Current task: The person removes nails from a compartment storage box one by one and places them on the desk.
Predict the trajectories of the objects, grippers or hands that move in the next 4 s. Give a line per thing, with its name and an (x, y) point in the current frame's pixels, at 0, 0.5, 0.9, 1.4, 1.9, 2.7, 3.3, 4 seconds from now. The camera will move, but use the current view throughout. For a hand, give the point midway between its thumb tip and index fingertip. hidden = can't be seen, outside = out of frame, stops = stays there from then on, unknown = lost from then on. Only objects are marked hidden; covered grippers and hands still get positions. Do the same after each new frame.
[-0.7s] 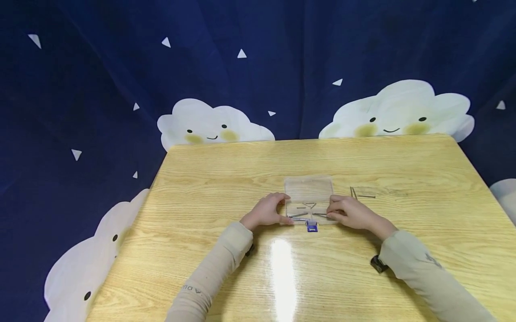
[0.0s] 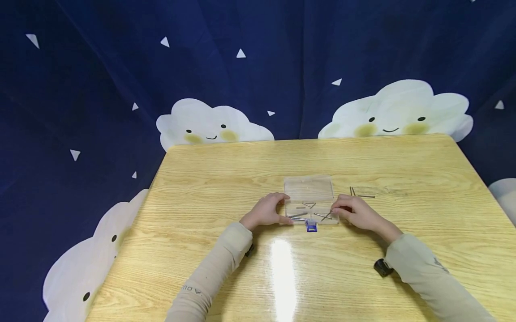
long metal nail: (326, 216) (331, 213) (337, 211) (347, 210) (356, 211) (369, 206) (366, 201) (366, 200)
right hand: (334, 211) (337, 206) (341, 203) (351, 202) (360, 202) (379, 201) (382, 201) (377, 202)

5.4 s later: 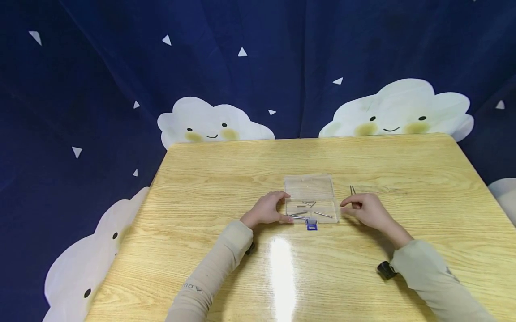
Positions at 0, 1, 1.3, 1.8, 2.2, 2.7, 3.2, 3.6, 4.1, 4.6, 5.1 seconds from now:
long metal nail: (323, 215) (323, 215) (323, 215) (322, 215) (323, 213) (325, 219) (325, 219) (325, 219) (326, 219) (328, 217) (335, 214)
right hand: (343, 208) (332, 216) (333, 217) (330, 217) (333, 215) (338, 213) (334, 218) (335, 218) (338, 219) (338, 219) (346, 216)

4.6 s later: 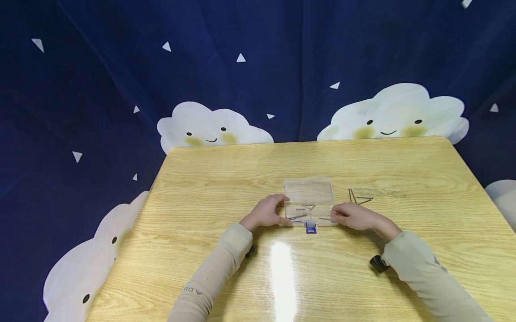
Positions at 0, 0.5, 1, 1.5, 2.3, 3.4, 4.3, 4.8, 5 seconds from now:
long metal nail: (327, 219) (333, 216) (341, 216) (349, 214) (361, 213) hidden hidden hidden hidden
right hand: (337, 221) (344, 218) (351, 219) (360, 217) (370, 214) (357, 212) (324, 207) (309, 209) (305, 210)

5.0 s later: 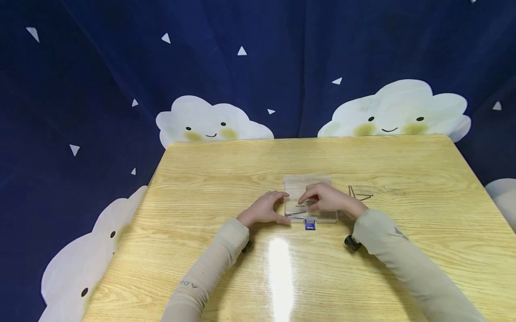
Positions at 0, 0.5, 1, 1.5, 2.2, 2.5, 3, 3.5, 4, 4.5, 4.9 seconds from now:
long metal nail: (297, 213) (297, 213) (297, 213) (297, 213) (296, 213) (295, 213) (295, 213) (294, 212) (295, 207) (306, 206) (323, 208)
right hand: (305, 207) (299, 214) (297, 214) (296, 215) (294, 216) (295, 216) (297, 218) (297, 214) (296, 206) (306, 204) (324, 205)

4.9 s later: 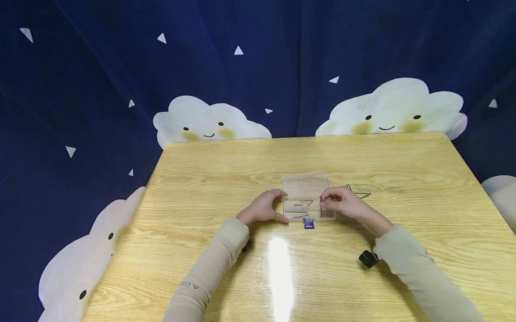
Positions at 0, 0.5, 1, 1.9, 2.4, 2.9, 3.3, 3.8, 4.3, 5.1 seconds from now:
long metal nail: (321, 207) (339, 212) (351, 222) (342, 228) stops
right hand: (322, 204) (340, 209) (353, 217) (351, 210) (331, 203) (312, 203) (310, 201) (302, 208) (298, 212) (300, 215)

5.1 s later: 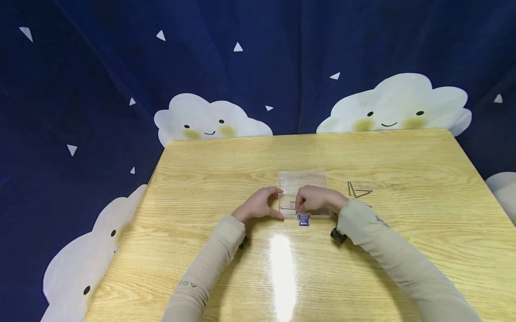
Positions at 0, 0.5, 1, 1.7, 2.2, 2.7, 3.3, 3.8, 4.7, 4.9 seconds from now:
long metal nail: (293, 214) (293, 214) (295, 213) (311, 213) (329, 216) (348, 220) (351, 218) (356, 220) hidden hidden
right hand: (301, 212) (300, 213) (303, 212) (322, 213) (342, 219) (361, 223) (362, 221) (349, 210) (310, 204) (306, 205)

